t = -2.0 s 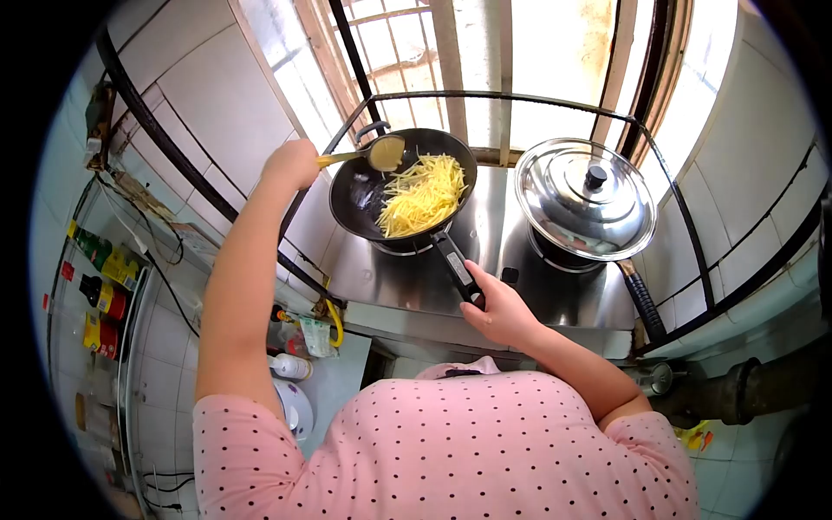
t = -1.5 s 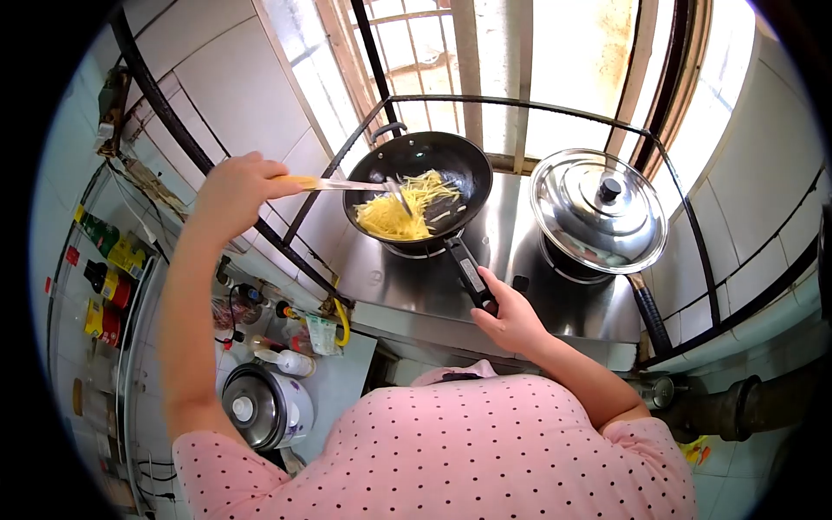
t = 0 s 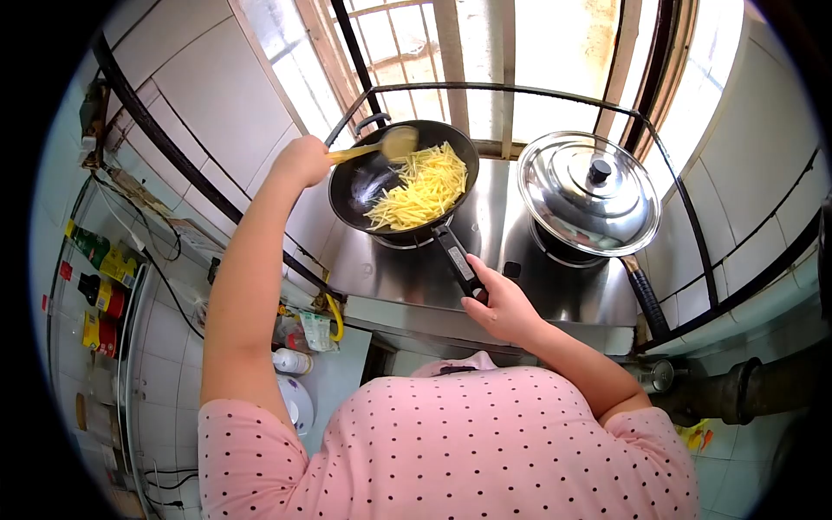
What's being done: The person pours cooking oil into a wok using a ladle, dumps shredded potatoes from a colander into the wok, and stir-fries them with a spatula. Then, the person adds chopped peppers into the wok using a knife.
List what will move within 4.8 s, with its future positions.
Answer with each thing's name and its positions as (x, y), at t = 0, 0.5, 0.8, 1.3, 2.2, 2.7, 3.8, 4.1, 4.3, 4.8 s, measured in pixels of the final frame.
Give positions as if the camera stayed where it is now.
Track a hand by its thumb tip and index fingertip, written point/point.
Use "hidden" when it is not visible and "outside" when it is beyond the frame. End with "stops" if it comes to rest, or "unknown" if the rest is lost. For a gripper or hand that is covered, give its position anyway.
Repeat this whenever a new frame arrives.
metal spatula with yellow handle: (364, 149) (327, 198) (345, 186) (378, 223) (360, 226) (362, 221) (355, 228) stops
black wok with long handle: (403, 178) (402, 176) (400, 178) (400, 177) (405, 177) (395, 179) (382, 184) stops
left hand: (328, 163)/(327, 160) (242, 227)/(261, 200) (304, 239)/(310, 213) (340, 293)/(350, 262) (337, 302)/(334, 273) (345, 286)/(340, 263) (347, 298)/(337, 267) (347, 297)/(336, 268) (347, 298)/(335, 269) (330, 292)/(330, 267)

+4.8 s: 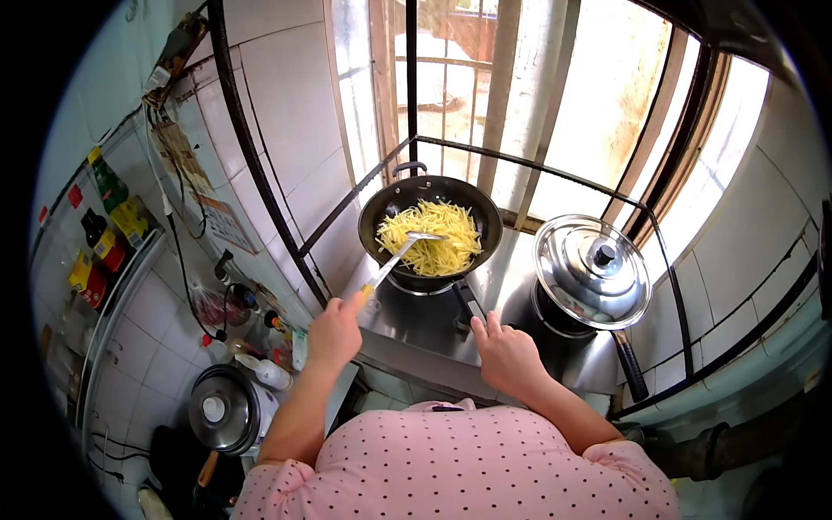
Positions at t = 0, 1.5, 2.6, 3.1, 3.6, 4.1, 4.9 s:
metal spatula with yellow handle: (389, 265) (422, 233) (371, 216) (390, 222) (404, 191) (391, 227) (389, 234)
left hand: (351, 317)/(357, 294) (383, 272)/(387, 249) (363, 192)/(362, 191) (358, 236)/(348, 234) (365, 190)/(368, 188) (311, 226)/(349, 227) (340, 260)/(360, 242)
right hand: (491, 354)/(481, 320) (490, 349)/(485, 322) (463, 355)/(478, 316) (466, 354)/(480, 314) (486, 349)/(480, 315) (484, 350)/(478, 315) (471, 353)/(479, 316)

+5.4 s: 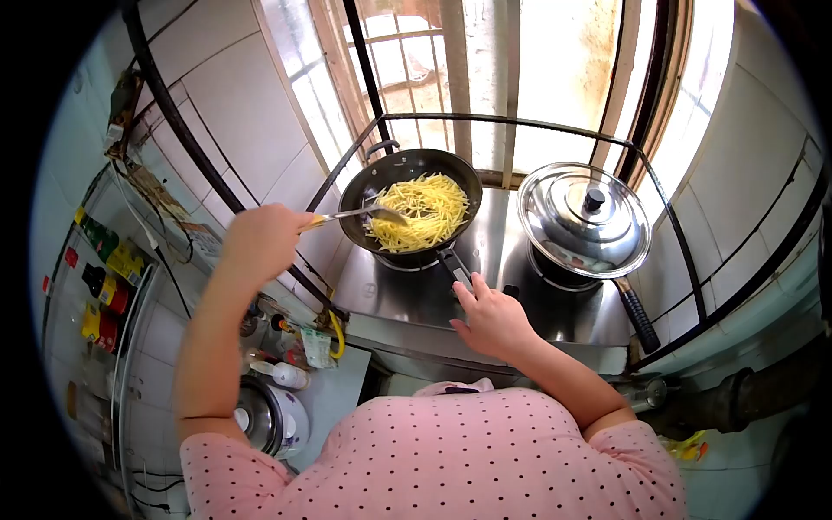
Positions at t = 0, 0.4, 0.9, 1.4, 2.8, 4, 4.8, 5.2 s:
metal spatula with yellow handle: (347, 213) (368, 196) (345, 207) (355, 185) (346, 232) (360, 250) stops
left hand: (288, 235)/(310, 221) (328, 208)/(326, 211) (313, 199)/(302, 202) (312, 202)/(308, 198) (294, 283)/(312, 256) (353, 312)/(345, 289) stops
right hand: (459, 325)/(462, 286) (458, 326)/(463, 286) (460, 324)/(465, 286) (460, 323)/(462, 285) (461, 325)/(462, 282) (480, 322)/(461, 281) stops

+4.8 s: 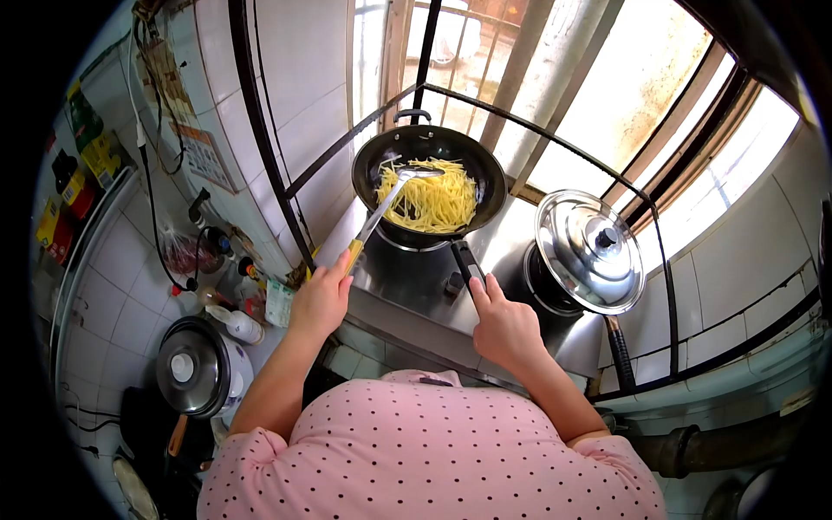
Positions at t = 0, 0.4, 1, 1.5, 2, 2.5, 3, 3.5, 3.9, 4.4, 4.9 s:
metal spatula with yellow handle: (376, 217) (377, 217) (395, 212) (426, 219) (428, 226) (422, 218) (411, 214) (384, 207) (415, 207) (398, 199) (409, 188)
black wok with long handle: (429, 182) (429, 183) (430, 182) (430, 182) (430, 182) (452, 184) (442, 180) stops
left hand: (348, 280)/(346, 251) (348, 280)/(346, 251) (362, 269)/(361, 239) (394, 281)/(395, 241) (399, 289)/(399, 249) (395, 289)/(391, 249) (385, 287)/(380, 250) (331, 256)/(339, 222) (362, 233)/(370, 208) (351, 229)/(357, 203) (365, 216)/(373, 198)
right hand: (486, 328)/(480, 281) (488, 327)/(480, 281) (473, 298)/(472, 277) (459, 287)/(459, 280) (458, 288)/(456, 284) (502, 285)/(489, 289) (490, 308)/(485, 283) (498, 301)/(498, 274) (488, 319)/(501, 277) stops

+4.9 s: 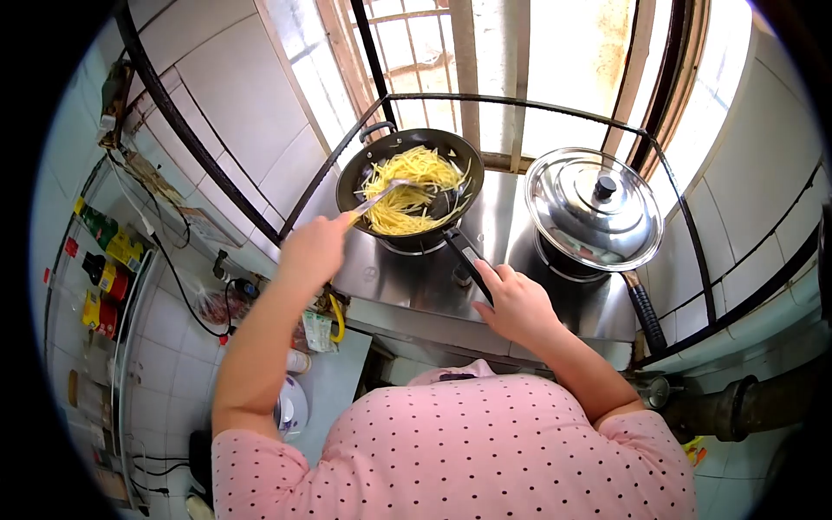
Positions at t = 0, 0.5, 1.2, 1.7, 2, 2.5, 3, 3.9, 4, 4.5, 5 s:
metal spatula with yellow handle: (372, 201) (358, 183) (363, 190) (370, 153) (380, 186) (348, 193) (339, 191) (388, 174) (371, 191) (342, 191) (353, 230)
left hand: (338, 238)/(344, 220) (313, 197)/(313, 197) (331, 213)/(317, 216) (333, 165)/(329, 165) (309, 198)/(338, 188) (303, 215)/(304, 209) (307, 177)/(290, 185) (336, 188)/(345, 181) (302, 204)/(318, 192) (308, 224)/(316, 206) (323, 292)/(330, 262)

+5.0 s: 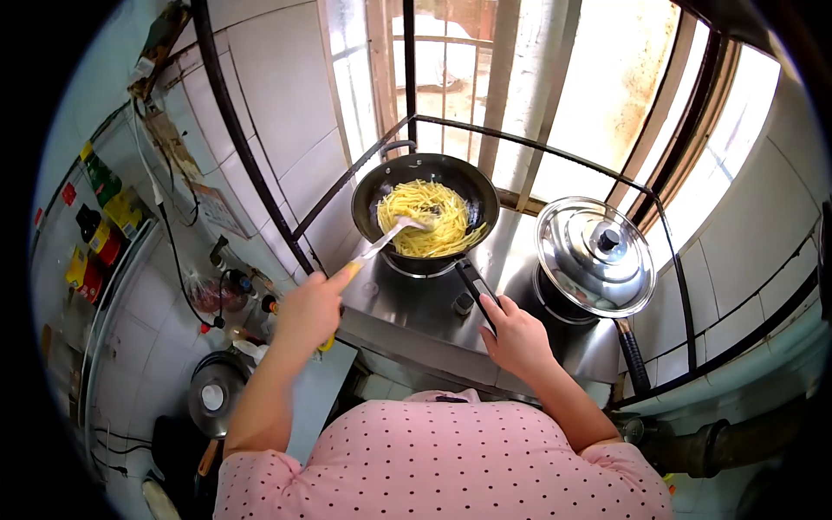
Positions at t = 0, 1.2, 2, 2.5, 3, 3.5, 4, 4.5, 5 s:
left hand: (337, 301)/(347, 273) (356, 312)/(350, 284) stops
right hand: (485, 330)/(486, 298) (502, 329)/(492, 289) (492, 337)/(484, 296) stops

